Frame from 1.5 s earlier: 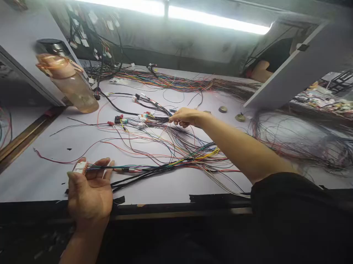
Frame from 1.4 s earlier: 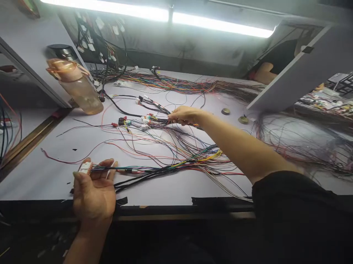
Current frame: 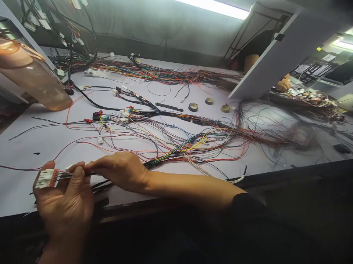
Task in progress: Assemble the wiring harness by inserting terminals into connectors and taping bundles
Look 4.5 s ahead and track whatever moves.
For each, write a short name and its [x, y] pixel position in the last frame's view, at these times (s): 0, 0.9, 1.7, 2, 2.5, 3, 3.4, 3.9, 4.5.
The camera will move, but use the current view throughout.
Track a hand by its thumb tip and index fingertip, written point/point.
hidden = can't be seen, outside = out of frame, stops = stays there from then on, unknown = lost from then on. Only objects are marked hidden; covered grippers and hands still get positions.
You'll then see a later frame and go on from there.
wire harness with white connector: [46, 178] [47, 180] [51, 175] [47, 176] [44, 178] [42, 181] [43, 181] [42, 183] [42, 184]
left hand: [92, 170]/[52, 163] [78, 168]/[55, 166] [38, 178]/[55, 164] [36, 181]/[52, 167] [35, 184]/[49, 170] [27, 188]/[51, 172] [25, 190]/[52, 173] [22, 194]/[53, 174] [16, 195]/[56, 174]
right hand: [92, 169]/[91, 166] [193, 156]/[187, 151] [91, 162]/[92, 166] [91, 163]/[94, 168] [78, 172]/[80, 170] [76, 176]/[80, 179] [74, 180]/[80, 185] [70, 182]/[79, 191] [65, 186]/[76, 195]

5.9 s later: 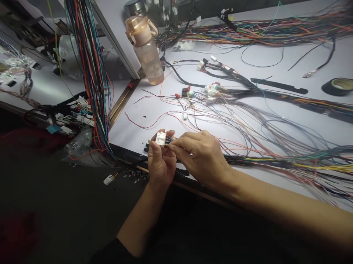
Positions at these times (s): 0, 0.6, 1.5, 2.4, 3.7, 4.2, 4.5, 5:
wire harness with white connector: [161, 139] [161, 140] [169, 140] [171, 138] [176, 139] [182, 142] [182, 140] [186, 143]
left hand: [149, 140]/[162, 133] [151, 141]/[162, 134] [168, 144]/[170, 134] [171, 142]/[172, 133] [175, 143]/[177, 133] [181, 146]/[182, 134] [181, 145]/[182, 133] [186, 148]/[186, 136]
right hand: [174, 144]/[174, 153] [173, 146]/[174, 155] [180, 149]/[181, 157] [181, 147]/[181, 152] [185, 148]/[183, 154] [189, 151]/[189, 157] [191, 150]/[189, 154] [195, 153]/[193, 160]

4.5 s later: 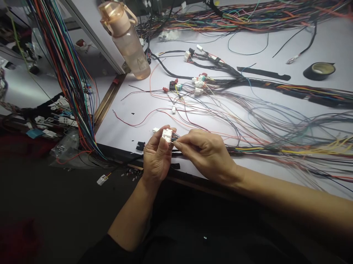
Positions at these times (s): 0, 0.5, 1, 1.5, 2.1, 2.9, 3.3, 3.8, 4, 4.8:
wire harness with white connector: [167, 135] [171, 138] [170, 136] [171, 138] [170, 136] [168, 139] [171, 142] [165, 137] [164, 138] [161, 141]
left hand: [166, 140]/[167, 128] [170, 143]/[171, 130] [169, 140]/[169, 129] [170, 142]/[172, 130] [169, 140]/[173, 130] [167, 145]/[167, 132] [167, 143]/[171, 135] [158, 138]/[165, 131] [158, 137]/[166, 131] [156, 144]/[160, 133]
right hand: [177, 144]/[176, 148] [180, 147]/[180, 154] [179, 146]/[178, 146] [181, 148]/[180, 153] [181, 145]/[178, 150] [177, 146]/[176, 148] [179, 148]/[177, 152] [190, 150]/[185, 152] [188, 150]/[183, 151] [165, 98]/[166, 103]

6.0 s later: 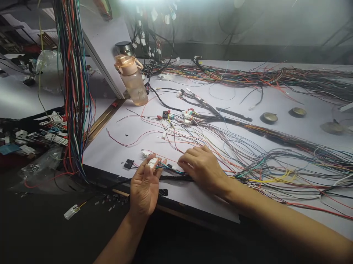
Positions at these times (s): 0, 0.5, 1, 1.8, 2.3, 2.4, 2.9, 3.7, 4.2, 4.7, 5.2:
left hand: [147, 165]/[153, 156] [148, 168]/[151, 157] [148, 174]/[152, 161] [148, 173]/[151, 160] [148, 174]/[153, 161] [149, 174]/[153, 161] [150, 175]/[153, 161] [149, 175]/[153, 162] [149, 173]/[154, 161] [149, 172]/[153, 160] [148, 170]/[152, 159]
right hand: [180, 161]/[182, 164] [201, 175]/[198, 174] [172, 170]/[168, 170] [177, 158]/[176, 162] [168, 162]/[168, 161] [163, 162]/[165, 162] [172, 167]/[170, 170] [171, 167]/[169, 166] [169, 163]/[168, 167] [171, 160]/[168, 165] [172, 163]/[171, 161]

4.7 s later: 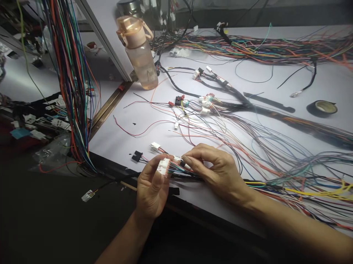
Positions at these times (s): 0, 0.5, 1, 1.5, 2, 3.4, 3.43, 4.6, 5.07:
wire harness with white connector: [163, 166] [163, 164] [159, 163] [155, 163] [158, 161] [157, 158] [158, 158] [156, 157] [154, 160]
left hand: [159, 173]/[164, 157] [158, 170]/[163, 155] [157, 167]/[160, 154] [151, 168]/[156, 155] [152, 165]/[157, 151] [153, 162]/[157, 150] [153, 162]/[158, 150] [154, 160]/[156, 149] [151, 161]/[147, 145]
right hand: [187, 159]/[183, 164] [188, 163]/[185, 159] [202, 151]/[199, 152] [190, 139]/[191, 143] [233, 132]/[221, 130] [226, 130]/[225, 134] [227, 130]/[226, 134] outside/[330, 151] [288, 199]/[277, 186]

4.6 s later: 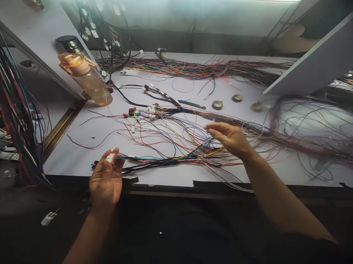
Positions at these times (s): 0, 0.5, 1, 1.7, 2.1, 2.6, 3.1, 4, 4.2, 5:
wire harness with white connector: [110, 158] [107, 160] [98, 162] [105, 164] [106, 163] [105, 159] [105, 158] [105, 157] [106, 157] [107, 154]
left hand: [108, 161]/[111, 153] [105, 162]/[102, 152] [100, 166]/[94, 154] [103, 168]/[97, 154] [105, 166]/[101, 153] [105, 162]/[104, 150] [104, 162]/[105, 151] [105, 161]/[104, 150] [107, 159]/[104, 150] [109, 158]/[103, 148]
right hand: [210, 133]/[205, 130] [201, 161]/[197, 156] [204, 159]/[200, 151] [133, 166]/[134, 169] [134, 166]/[135, 169] [137, 162]/[134, 162] [152, 147]/[153, 149] [162, 139]/[159, 137] [187, 132]/[183, 130] [221, 158]/[223, 153]

